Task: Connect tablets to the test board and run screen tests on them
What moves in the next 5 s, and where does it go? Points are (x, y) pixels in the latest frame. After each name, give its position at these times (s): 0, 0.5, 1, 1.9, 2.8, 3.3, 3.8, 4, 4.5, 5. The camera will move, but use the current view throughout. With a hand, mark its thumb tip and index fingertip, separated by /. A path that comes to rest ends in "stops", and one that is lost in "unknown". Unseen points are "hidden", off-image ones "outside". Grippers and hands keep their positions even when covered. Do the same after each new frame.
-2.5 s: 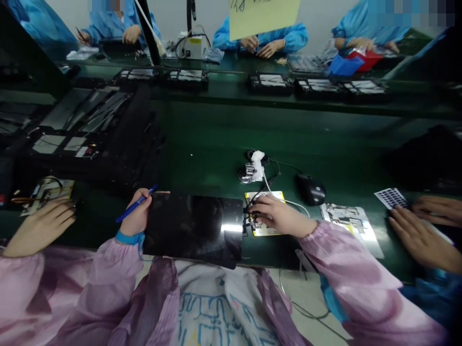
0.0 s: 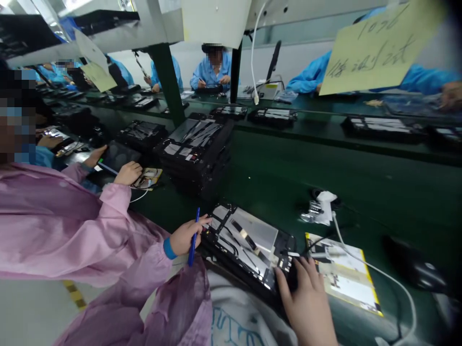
blue pen: (194, 237) (207, 237) (247, 247) (241, 240) (200, 217) (185, 206) (148, 163) (164, 177) (174, 208) (194, 216)
black tablet screen assembly: (245, 248) (257, 240) (263, 238) (257, 234) (252, 226) (283, 151) (257, 139) stops
black tablet screen assembly: (195, 136) (195, 136) (195, 136) (195, 136) (195, 136) (195, 136) (195, 136) (202, 144) (251, 202) (234, 245)
left hand: (197, 236)/(201, 238) (220, 232)/(230, 241) (269, 261)/(268, 262) (266, 248)/(255, 247) (214, 212)/(210, 212) (198, 197)/(198, 194) (161, 152)/(152, 154) (176, 163)/(168, 167) (193, 194)/(181, 197) (210, 209)/(201, 208)
right hand: (277, 273)/(289, 259) (260, 255)/(257, 234) (319, 216)/(313, 218) (277, 262)/(270, 265) (284, 249)/(297, 231) (311, 153)/(326, 148) (239, 151)/(238, 150) (225, 151)/(224, 152) (281, 234)/(286, 210) (256, 261)/(276, 240)

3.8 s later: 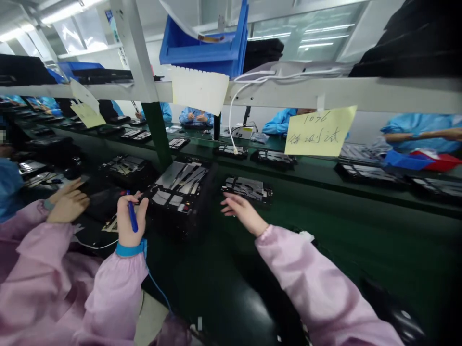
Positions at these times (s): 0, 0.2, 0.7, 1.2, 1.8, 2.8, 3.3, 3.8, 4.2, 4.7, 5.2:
blue pen: (132, 211) (148, 231) (156, 272) (179, 272) (178, 275) outside (184, 332) (195, 302) (263, 314) (296, 310) (306, 299)
black tablet screen assembly: (179, 185) (190, 193) (241, 268) (224, 315) (224, 311) outside (253, 325) (260, 309) (271, 313) (290, 299) (290, 299)
left hand: (147, 199)/(137, 201) (162, 214)/(153, 218) (179, 253)/(165, 257) (197, 263)/(187, 261) (197, 265)/(186, 266) outside (198, 331)/(189, 326) (207, 318)/(200, 301) (274, 314)/(270, 308) (321, 316)/(311, 306) (309, 303)/(310, 301)
right hand: (226, 197)/(224, 193) (213, 201)/(211, 199) (274, 306)/(275, 268) (249, 332)/(268, 299) (244, 322)/(247, 305) (322, 309)/(295, 312) (280, 319)/(273, 299) outside/(287, 300) (301, 335)/(295, 317) outside/(313, 344) (319, 336)/(317, 303)

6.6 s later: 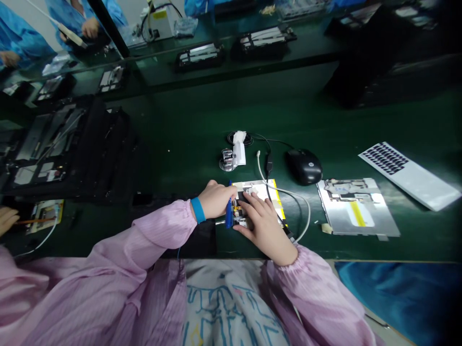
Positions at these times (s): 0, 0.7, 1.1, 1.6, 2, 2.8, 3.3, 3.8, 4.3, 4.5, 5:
blue pen: (230, 206) (237, 217) (230, 222) (219, 217) (220, 217) (214, 213) (130, 226) (123, 224) (118, 231) (121, 234) (124, 236)
black tablet screen assembly: (177, 227) (177, 227) (177, 227) (177, 227) (177, 227) (177, 227) (166, 234) (152, 242) (144, 249) (141, 250) (132, 255)
left hand: (232, 206)/(231, 203) (242, 208)/(239, 207) (232, 217)/(234, 217) (226, 208)/(222, 211) (227, 208)/(223, 210) (221, 208)/(214, 207) (138, 219)/(128, 221) (132, 218)/(121, 221) (128, 216)/(120, 221) (133, 219)/(124, 222) (135, 220)/(127, 225)
right hand: (234, 225)/(237, 203) (259, 218)/(255, 191) (261, 216)/(253, 208) (246, 219)/(239, 209) (245, 221)/(238, 208) (244, 223)/(235, 209) (242, 207)/(243, 191) (222, 226)/(225, 213) (202, 226)/(207, 200) (184, 248)/(184, 224) (169, 260)/(150, 251)

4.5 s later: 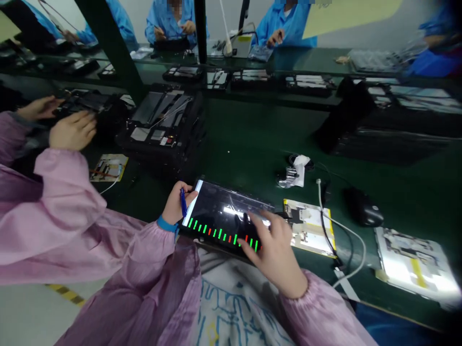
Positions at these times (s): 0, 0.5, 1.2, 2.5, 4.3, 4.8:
blue pen: (183, 202) (185, 205) (181, 213) (177, 206) (174, 200) (172, 201)
black tablet screen assembly: (227, 219) (227, 222) (214, 224) (225, 225) (222, 213) (221, 212)
stack of black tablet assemblies: (390, 123) (390, 123) (390, 123) (390, 123) (304, 101) (293, 102)
left hand: (198, 193)/(187, 193) (199, 195)/(189, 197) (196, 205)/(186, 204) (193, 196)/(183, 199) (191, 185)/(181, 194) (189, 187)/(180, 195)
right hand: (244, 235)/(251, 213) (219, 241)/(206, 227) (197, 187)/(195, 184) (295, 243)/(296, 243) (341, 91)/(337, 98) (325, 90)/(324, 96)

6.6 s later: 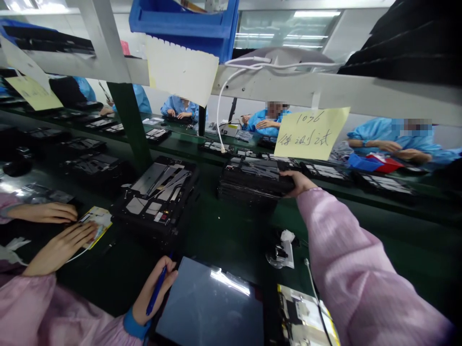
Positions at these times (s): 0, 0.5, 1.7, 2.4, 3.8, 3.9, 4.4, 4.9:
blue pen: (157, 288) (158, 290) (163, 285) (168, 294) (166, 289) (165, 290) (164, 287) (163, 285)
black tablet screen assembly: (213, 306) (213, 309) (216, 318) (220, 321) stops
stack of black tablet assemblies: (254, 181) (245, 177) (227, 222) (232, 222) stops
left hand: (179, 268)/(167, 276) (179, 270)/(168, 278) (182, 273)/(171, 277) (187, 282)/(174, 279) (186, 277)/(176, 275) (184, 277)/(176, 276) unknown
right hand: (278, 174)/(277, 176) (272, 175)/(267, 174) (258, 243)/(258, 229) (264, 291)/(263, 303) (282, 259)/(288, 259) (256, 286)/(264, 269) outside/(240, 339) outside/(255, 330)

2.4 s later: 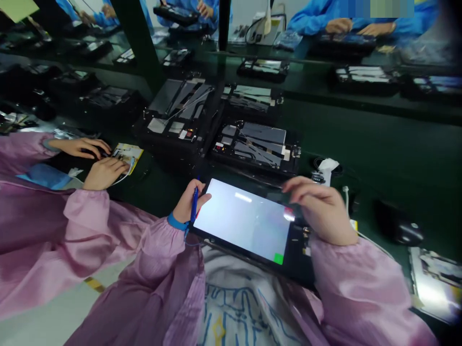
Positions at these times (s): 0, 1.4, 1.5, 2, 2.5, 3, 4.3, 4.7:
blue pen: (195, 204) (193, 200) (191, 200) (190, 199) (190, 198) (191, 199) (186, 195) (183, 193)
black tablet screen assembly: (242, 221) (244, 219) (245, 220) (244, 220) (242, 220) (244, 222) (240, 215) (237, 213)
white USB cable: (372, 242) (372, 242) (372, 242) (372, 242) (372, 242) (372, 242) (408, 259) (417, 260)
right hand: (291, 198)/(289, 206) (319, 169)/(327, 168) (284, 193)/(295, 178) (270, 242)/(261, 232) (271, 257)/(275, 226) (254, 254)/(245, 242) (332, 236)/(317, 240) (317, 232)/(306, 236)

